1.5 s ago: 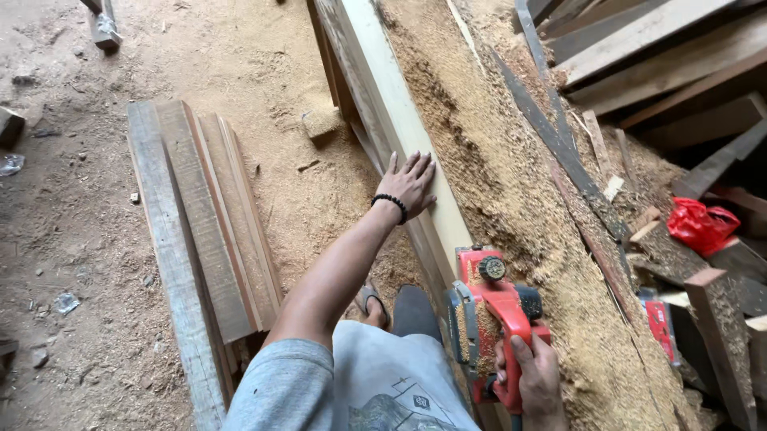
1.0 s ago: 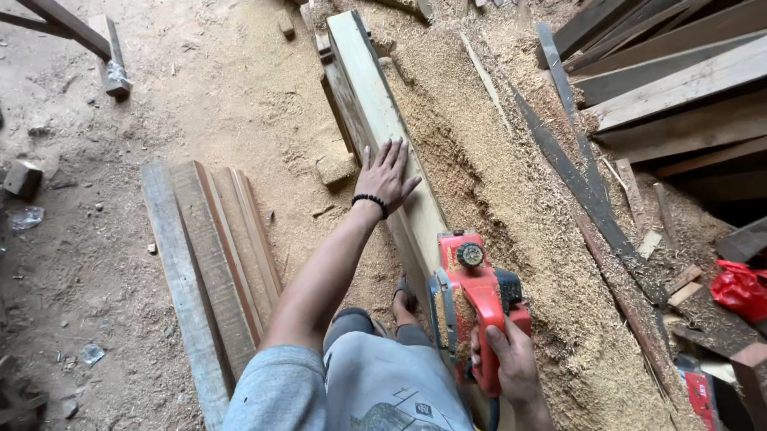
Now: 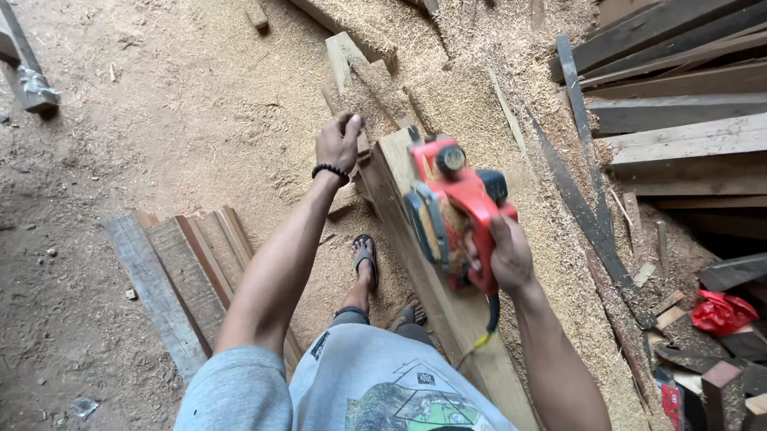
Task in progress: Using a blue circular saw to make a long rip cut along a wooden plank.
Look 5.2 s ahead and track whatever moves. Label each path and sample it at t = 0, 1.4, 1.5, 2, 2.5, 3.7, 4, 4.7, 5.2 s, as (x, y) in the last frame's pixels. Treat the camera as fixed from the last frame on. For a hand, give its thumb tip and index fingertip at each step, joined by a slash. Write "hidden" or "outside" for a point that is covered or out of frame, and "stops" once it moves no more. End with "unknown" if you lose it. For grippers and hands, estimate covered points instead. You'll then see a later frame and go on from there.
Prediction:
red electric hand planer: (458, 215) (455, 236) (430, 184) (481, 291) (533, 415) (537, 412) (536, 424) (396, 133) (491, 338)
left hand: (365, 120)/(369, 119) (370, 125)/(354, 100) (344, 111)/(332, 90) (422, 162)/(395, 125) (436, 177)/(408, 150) unknown
right hand: (497, 221)/(473, 238) (494, 235)/(473, 256) (466, 165)/(447, 193) (516, 314)/(496, 321) outside outside outside (425, 102)/(406, 127) (535, 370)/(506, 370)

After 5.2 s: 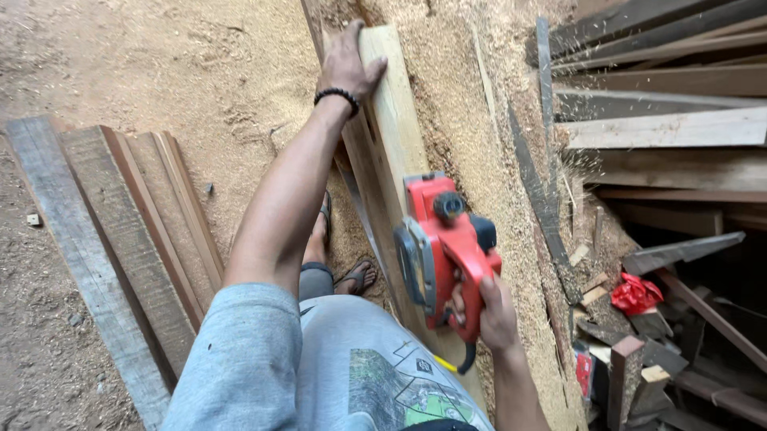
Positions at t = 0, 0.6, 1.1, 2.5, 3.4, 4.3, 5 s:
red electric hand planer: (446, 254) (405, 127) (401, 137) outside outside outside outside
left hand: (386, 63)/(364, 25) outside (342, 10)/outside outside outside outside outside
right hand: (487, 281)/(457, 289) (445, 118)/(416, 144) (434, 119)/(411, 149) outside outside outside outside

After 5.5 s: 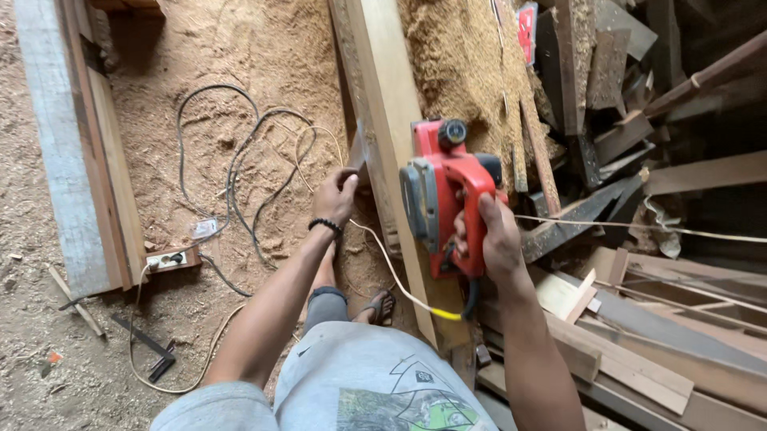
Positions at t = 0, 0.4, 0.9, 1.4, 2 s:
red electric hand planer: (449, 201) (474, 323) (412, 90) (459, 260) (476, 352)
left hand: (358, 181)/(358, 173) (390, 179)/(383, 163) (382, 202)/(389, 191) (395, 215)/(390, 196) (392, 224)/(389, 202)
right hand: (487, 199)/(462, 203) (513, 363)/(484, 350) (447, 59)/(421, 82) (500, 273)/(471, 269) (519, 408)/(487, 384)

